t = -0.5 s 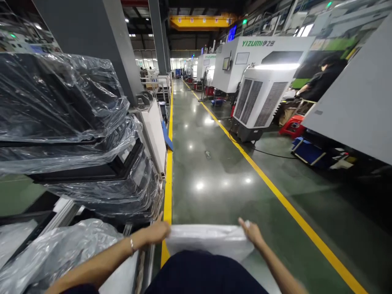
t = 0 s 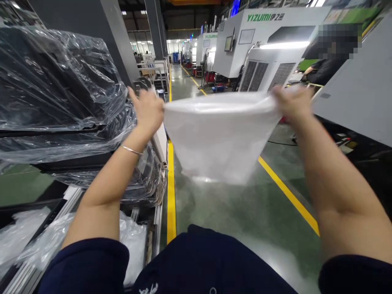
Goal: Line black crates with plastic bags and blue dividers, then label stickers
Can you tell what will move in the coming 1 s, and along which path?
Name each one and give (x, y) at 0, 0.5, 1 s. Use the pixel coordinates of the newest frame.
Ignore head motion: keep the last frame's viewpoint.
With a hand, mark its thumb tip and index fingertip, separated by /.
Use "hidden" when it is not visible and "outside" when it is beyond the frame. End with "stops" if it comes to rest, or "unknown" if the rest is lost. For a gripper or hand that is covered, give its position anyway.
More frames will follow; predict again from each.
translucent white plastic bag: (217, 135) (205, 213) (212, 170)
left hand: (160, 111)/(162, 111) (180, 195)/(172, 194) (184, 143)/(182, 144)

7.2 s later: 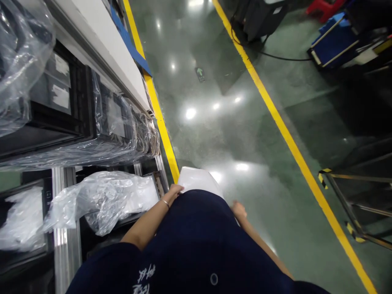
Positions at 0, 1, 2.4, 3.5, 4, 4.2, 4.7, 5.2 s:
translucent white plastic bag: hidden (262, 135) (225, 151) (246, 179) (211, 167) (215, 154) (249, 134) (335, 138)

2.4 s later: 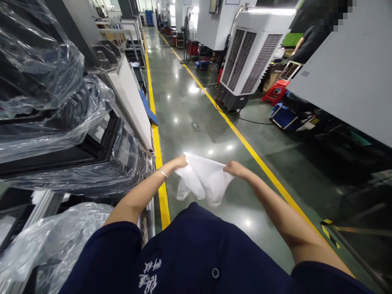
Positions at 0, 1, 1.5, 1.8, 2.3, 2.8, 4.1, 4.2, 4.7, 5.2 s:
translucent white plastic bag: (205, 177) (210, 187) (191, 183) (194, 175) (206, 156) (236, 156) (231, 193) (229, 190) (225, 180) (207, 184)
left hand: (188, 165)/(186, 165) (190, 159)/(194, 163) (177, 166)/(180, 171) unknown

